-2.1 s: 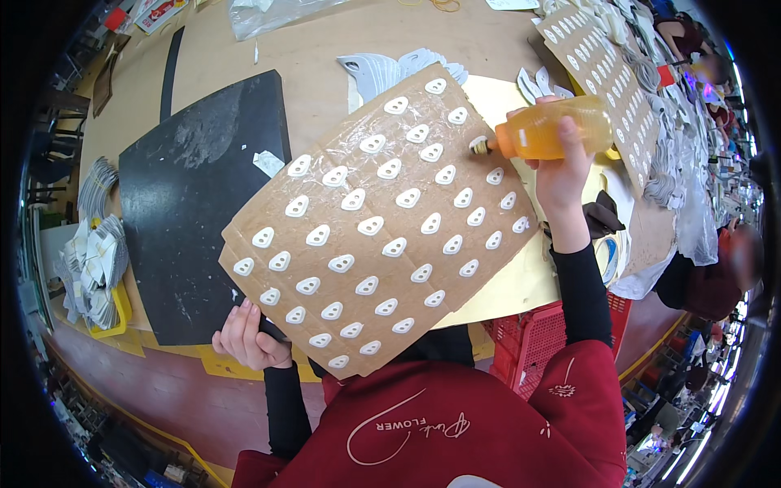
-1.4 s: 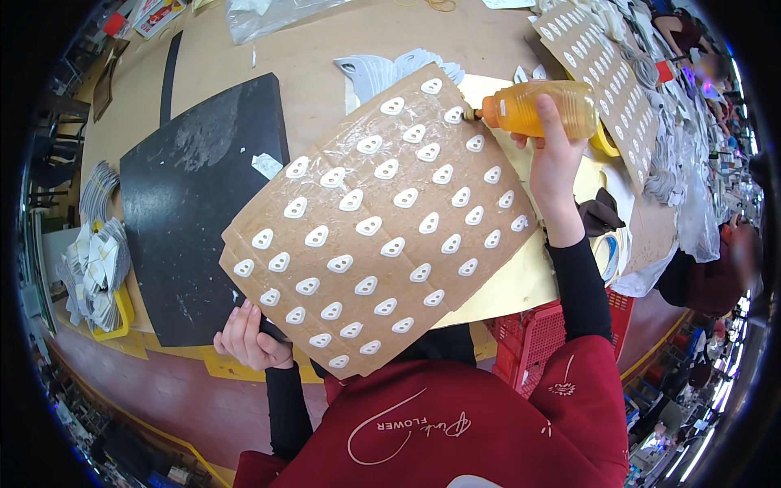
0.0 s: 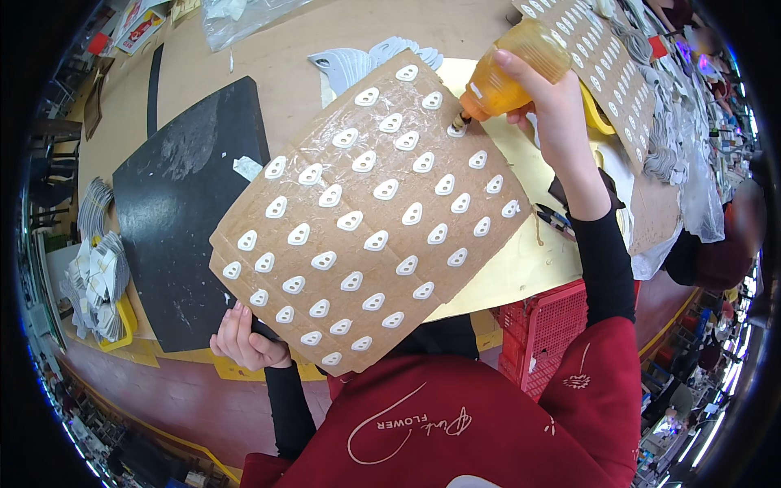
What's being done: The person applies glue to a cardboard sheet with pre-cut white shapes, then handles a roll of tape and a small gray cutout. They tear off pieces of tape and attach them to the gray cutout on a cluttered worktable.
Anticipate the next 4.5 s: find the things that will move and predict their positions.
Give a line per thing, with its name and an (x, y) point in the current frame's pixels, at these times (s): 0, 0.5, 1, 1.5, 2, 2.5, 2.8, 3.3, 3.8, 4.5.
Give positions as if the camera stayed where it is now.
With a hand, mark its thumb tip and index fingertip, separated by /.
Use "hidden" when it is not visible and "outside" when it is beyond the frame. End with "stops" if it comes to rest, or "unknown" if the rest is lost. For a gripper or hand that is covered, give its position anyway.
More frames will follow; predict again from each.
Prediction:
orange glue squeeze bottle: (515, 70) (517, 64) (543, 103) (534, 142) (535, 109) (614, 148) (566, 169) (559, 170) (548, 185) (552, 137)
right hand: (498, 56)/(497, 71) (499, 51)/(500, 67) (534, 89)/(532, 89) (510, 139)/(527, 110) (518, 102)/(527, 95) (642, 143)/(603, 116) (582, 160)/(570, 145) (570, 158)/(557, 149) (532, 183)/(547, 153) (552, 123)/(544, 121)

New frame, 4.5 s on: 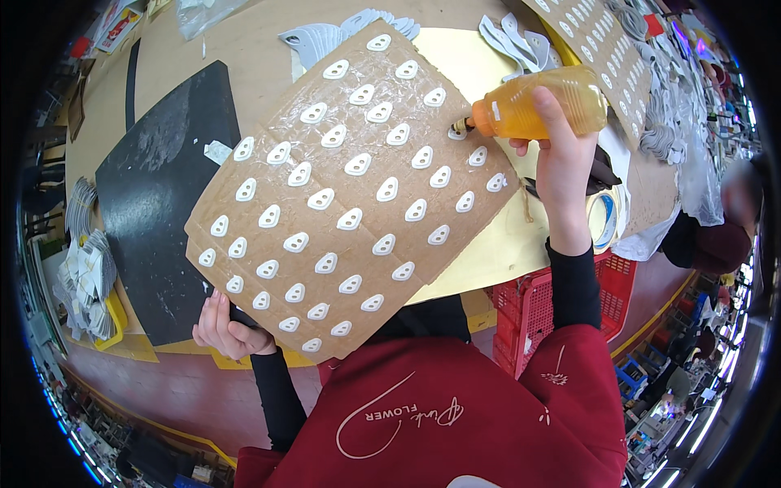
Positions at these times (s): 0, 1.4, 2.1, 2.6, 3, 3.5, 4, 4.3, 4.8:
orange glue squeeze bottle: (539, 105) (564, 161) (548, 183) (552, 165) (554, 157) (563, 172) (549, 188) (596, 193) (575, 192)
right hand: (538, 90)/(531, 88) (574, 151)/(563, 134) (526, 181)/(545, 152) (533, 156)/(553, 131) (527, 152)/(551, 126) (564, 162)/(561, 141) (544, 189)/(548, 153) (622, 190)/(594, 160) (585, 183)/(574, 166)

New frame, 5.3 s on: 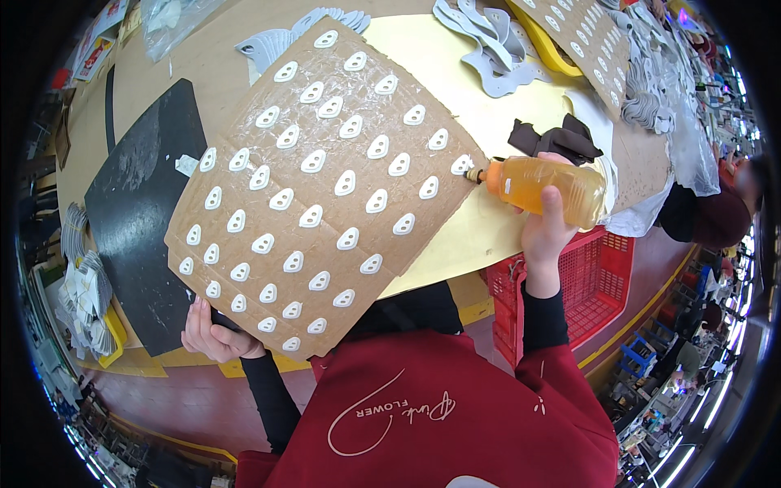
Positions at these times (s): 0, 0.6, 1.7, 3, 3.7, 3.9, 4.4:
orange glue squeeze bottle: (545, 188) (532, 194) (540, 166) (542, 132) (535, 134) (531, 135) (664, 181)
right hand: (544, 184)/(548, 158) (510, 203)/(533, 156) (512, 162)/(542, 133) (545, 113)/(537, 116) (511, 123)/(516, 118) (507, 126)/(514, 121) (669, 170)/(654, 147)

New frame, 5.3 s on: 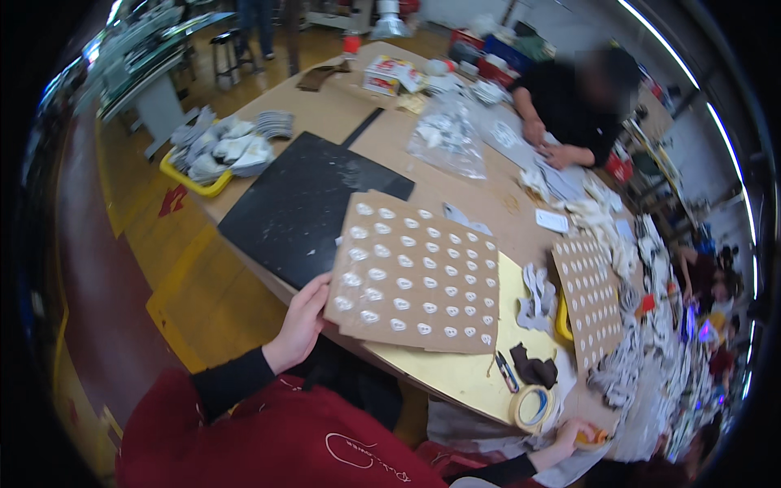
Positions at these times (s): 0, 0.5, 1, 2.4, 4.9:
cardboard sheet with white cutouts: (419, 277) (428, 269) (408, 201) (364, 94) (365, 110)
left hand: (321, 281)/(335, 266) (345, 266)/(350, 246) (293, 199)/(310, 183) (301, 103)/(319, 103) unknown
right hand: (579, 434)/(581, 422) (590, 439)/(591, 424) (581, 443)/(581, 427) (411, 358)/(417, 348) unknown

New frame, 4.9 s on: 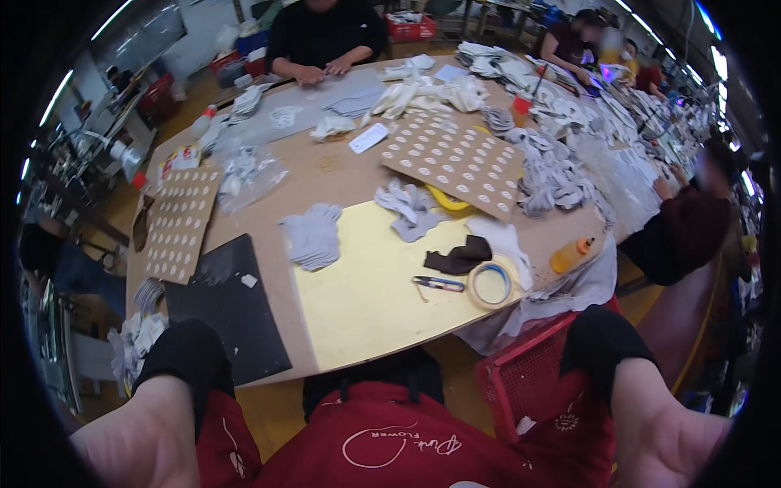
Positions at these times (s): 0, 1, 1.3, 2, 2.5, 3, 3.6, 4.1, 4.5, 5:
cardboard sheet with white cutouts and tape patch: (454, 160) (454, 160) (454, 160) (449, 153) (360, 158) (263, 258) (226, 327) (234, 338) (233, 336) (237, 325)
right hand: outside (496, 263)/(497, 242) (518, 220)/(521, 213) (506, 211)/(504, 200) (474, 234)/(467, 212) (380, 290)/(366, 273) (367, 325)/(361, 312) (375, 311)/(372, 301) (379, 307)/(375, 297) (387, 299)/(383, 288)

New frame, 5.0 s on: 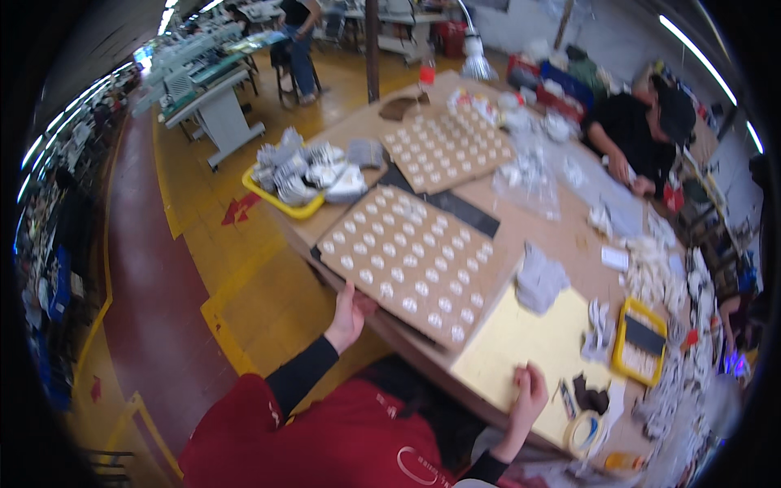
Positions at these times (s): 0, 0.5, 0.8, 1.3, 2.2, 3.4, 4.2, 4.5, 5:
cardboard sheet with white cutouts and tape patch: (409, 262) (411, 262) (414, 257) (432, 246) (528, 260) (597, 302) stops
left hand: (345, 279)/(360, 278) (336, 284)/(368, 292) (337, 294)/(363, 299) (326, 295)/(350, 298) (316, 277)/(332, 281) (289, 256)/(292, 271) (632, 330)/(634, 305) (629, 329)/(635, 310) (636, 331)/(640, 323)
right hand: (524, 374)/(528, 364) (510, 376)/(506, 362) (493, 385)/(474, 378) (483, 397)/(456, 388) (464, 375)/(443, 369) (450, 357)/(438, 366) (447, 357)/(431, 359) (444, 355)/(427, 355) (445, 359)/(426, 355)

